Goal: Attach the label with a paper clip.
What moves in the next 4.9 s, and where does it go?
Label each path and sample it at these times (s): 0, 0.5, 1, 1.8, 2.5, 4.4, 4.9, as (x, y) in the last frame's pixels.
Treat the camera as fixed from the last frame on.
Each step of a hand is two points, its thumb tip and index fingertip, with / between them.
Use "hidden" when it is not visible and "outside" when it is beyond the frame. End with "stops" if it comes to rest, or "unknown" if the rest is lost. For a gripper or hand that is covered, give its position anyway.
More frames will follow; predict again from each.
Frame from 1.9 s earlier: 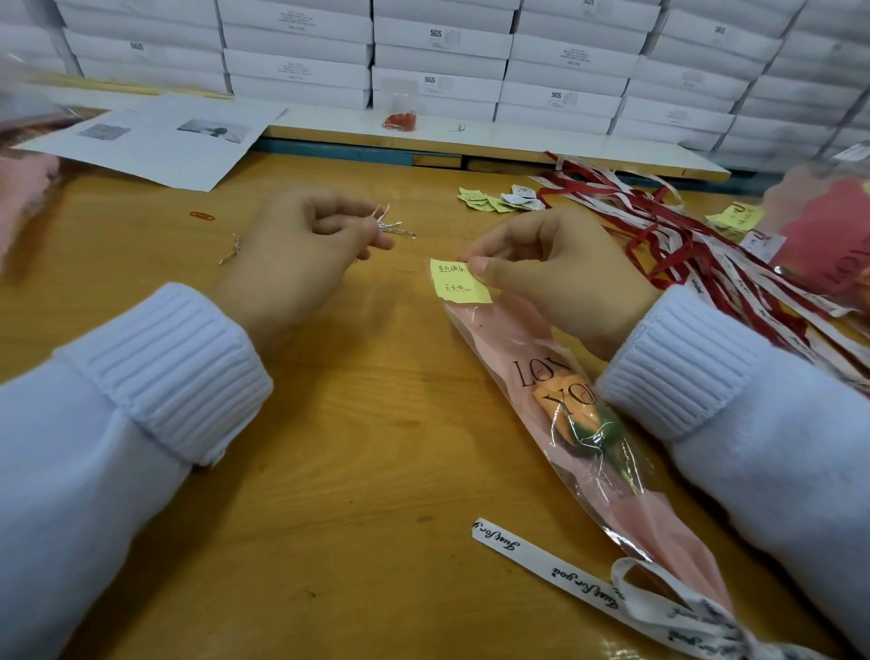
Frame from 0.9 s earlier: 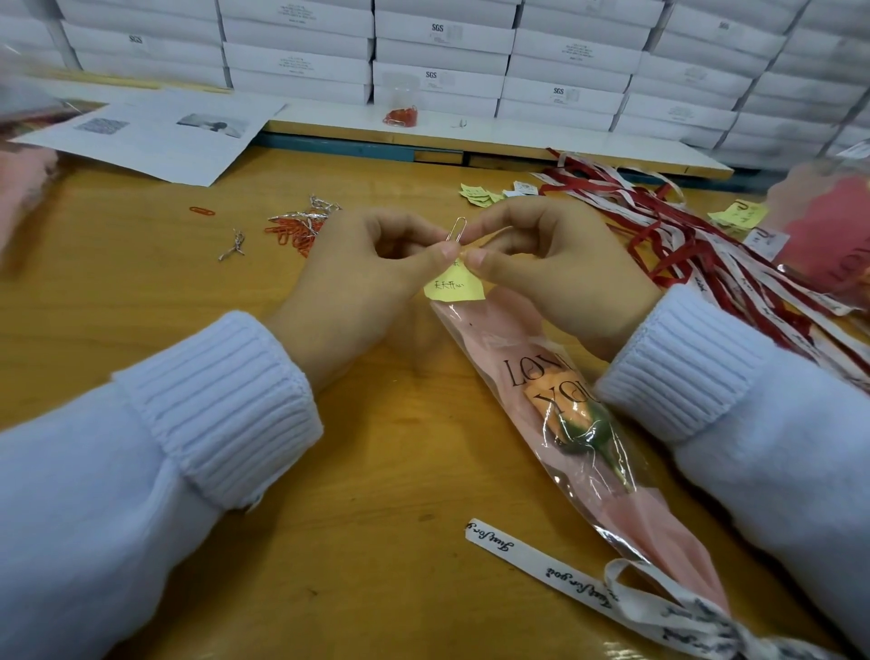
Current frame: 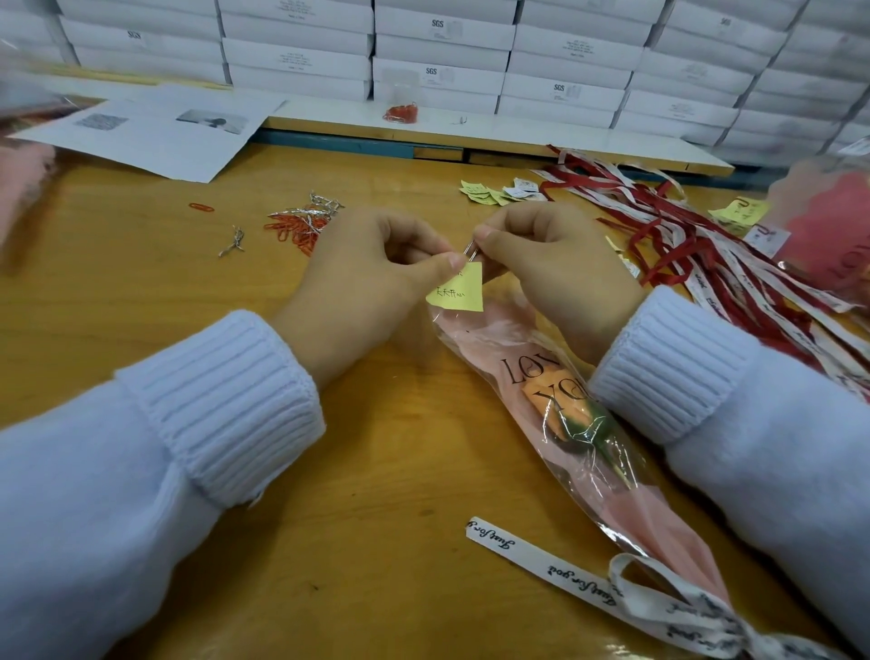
pink-wrapped rose with white ribbon bow: (594, 456) (593, 456) (594, 457) (591, 454) (592, 457) (575, 412) (577, 402)
yellow paper label: (458, 288) (457, 296) (453, 293) (449, 288) (452, 293) (431, 234) (435, 202)
silver paper clip: (470, 252) (470, 260) (457, 267) (445, 266) (449, 272) hidden hidden
left hand: (465, 252)/(464, 257) (463, 258)/(469, 265) (460, 248)/(462, 262) (449, 239)/(445, 234) (456, 243)/(451, 243) (412, 199)/(373, 181) (556, 369)/(540, 370)
right hand: (474, 229)/(464, 257) (471, 234)/(463, 267) (457, 243)/(450, 248) (455, 267)/(459, 270) (457, 264)/(458, 270) (491, 270)/(500, 223) (495, 246)/(522, 207)

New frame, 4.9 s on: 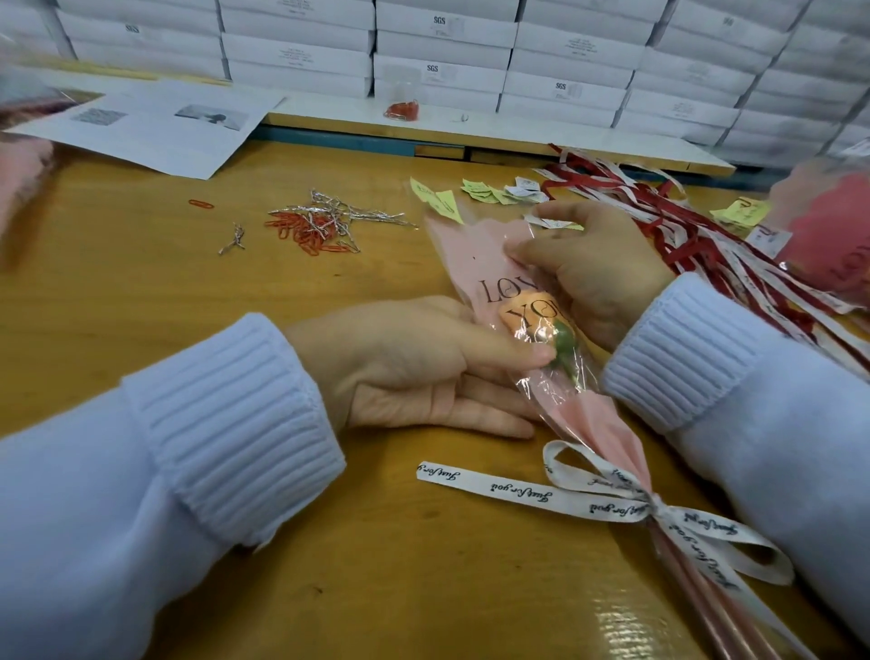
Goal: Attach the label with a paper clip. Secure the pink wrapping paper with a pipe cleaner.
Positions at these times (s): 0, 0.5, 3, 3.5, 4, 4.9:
pink-wrapped rose with white ribbon bow: (578, 401) (465, 288) outside stops
yellow paper label: (436, 200) (270, 133) outside stops
left hand: (562, 369)/(544, 370) (398, 229)/(403, 229) unknown
right hand: (499, 245)/(525, 206) (485, 289)/(465, 300) unknown

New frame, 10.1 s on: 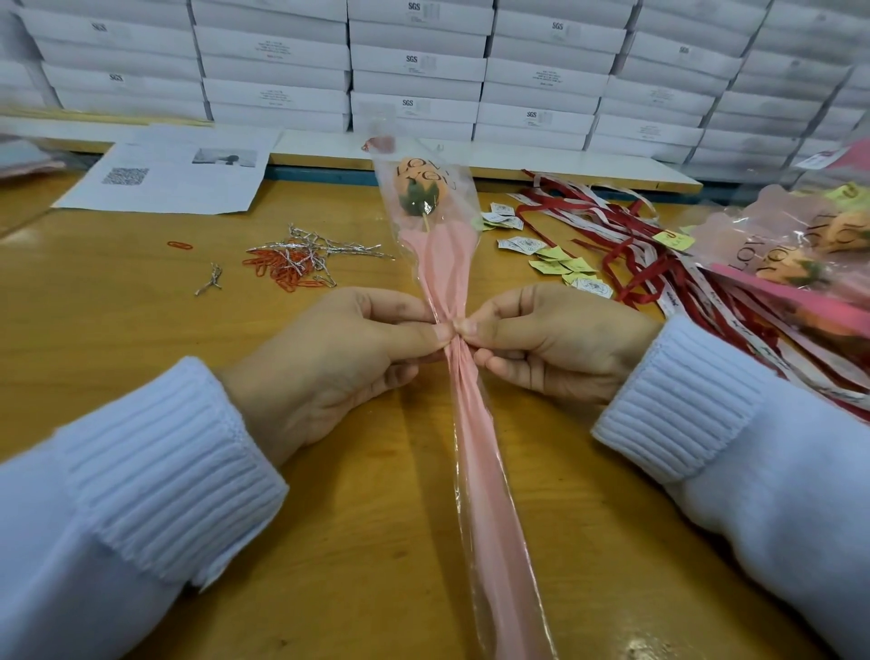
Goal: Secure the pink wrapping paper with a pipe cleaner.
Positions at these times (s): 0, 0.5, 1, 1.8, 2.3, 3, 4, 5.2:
left hand: (455, 340)/(463, 334) (452, 344)/(462, 336) (448, 314)/(454, 311) (446, 307)/(450, 314) (320, 231)/(297, 260) (274, 212)/(275, 226) (286, 207)/(284, 214) (299, 222)/(293, 222)
right hand: (463, 336)/(457, 341) (454, 342)/(463, 355) (457, 328)/(448, 338) (446, 322)/(454, 332) (448, 334)/(461, 341) stops

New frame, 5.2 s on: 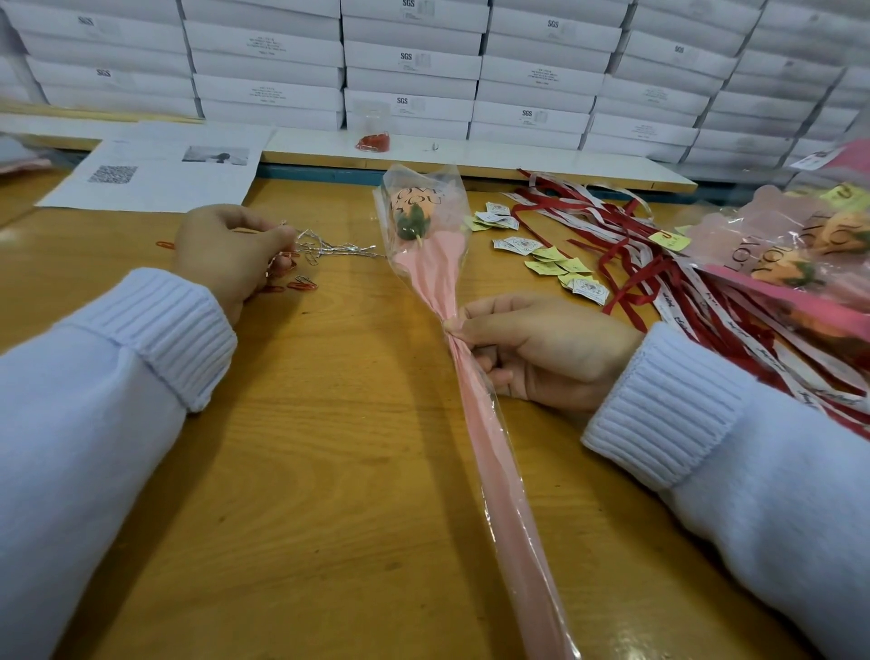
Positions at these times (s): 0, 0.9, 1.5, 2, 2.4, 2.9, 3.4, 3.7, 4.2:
pink-wrapped rose without ribbon: (459, 351) (461, 350) (476, 349) (473, 348) (477, 347) (480, 340) (492, 338) (498, 336) (507, 331)
silver pipe cleaner tie: (296, 238) (267, 192) (496, 299) (479, 300) (462, 310) (462, 304) (466, 303) (473, 297) (478, 288)
left hand: (292, 222)/(285, 222) (252, 194)/(260, 211) (468, 306)/(468, 304) (462, 314)/(456, 324) (462, 319)/(465, 318) (457, 319)/(468, 299) (461, 314)/(482, 301) (464, 302)/(484, 289) (473, 287)/(489, 292)
right hand: (439, 334)/(449, 344) (441, 330)/(453, 341) (448, 326)/(450, 339) (450, 322)/(430, 336) (456, 287)/(432, 336) (464, 291)/(452, 316) (462, 310)/(452, 306) (457, 308)/(456, 312) (457, 293)/(466, 306)

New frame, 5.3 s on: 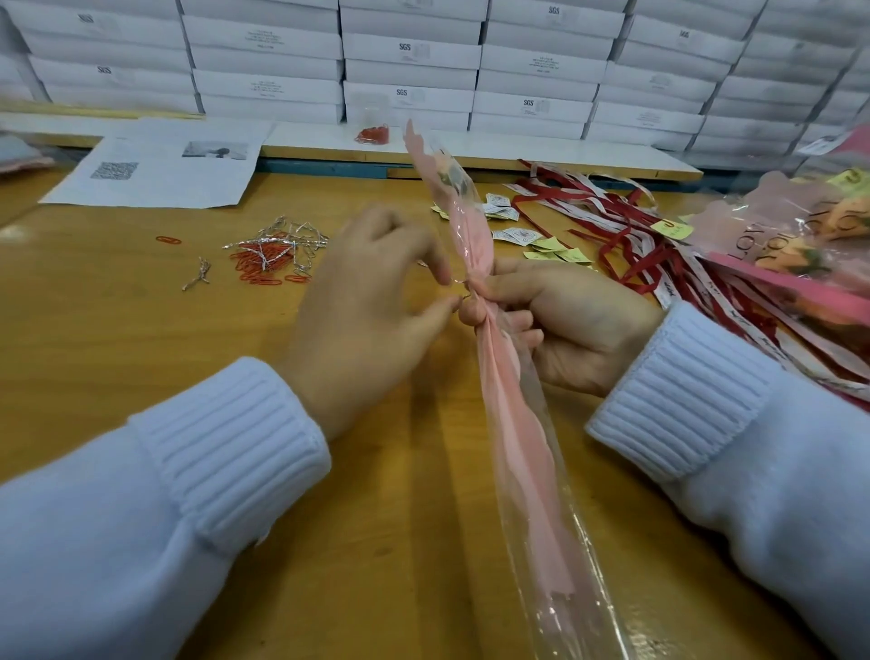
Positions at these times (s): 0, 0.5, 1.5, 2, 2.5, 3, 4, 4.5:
pink-wrapped rose without ribbon: (492, 327) (491, 326) (479, 329) (472, 330) (482, 329) (488, 331) (482, 329) (479, 331)
left hand: (455, 285)/(442, 274) (443, 299)/(444, 292) (449, 287)/(462, 300) (438, 284)/(449, 313) (447, 286)/(457, 283) (458, 277)/(451, 279) (450, 280)/(447, 268) (455, 289)/(461, 310)
right hand: (463, 283)/(452, 272) (459, 276)/(452, 278) (455, 282)/(443, 275) (452, 285)/(430, 277) (458, 278)/(442, 271) (462, 277)/(451, 275) (458, 272)/(446, 263) (454, 289)/(437, 273)

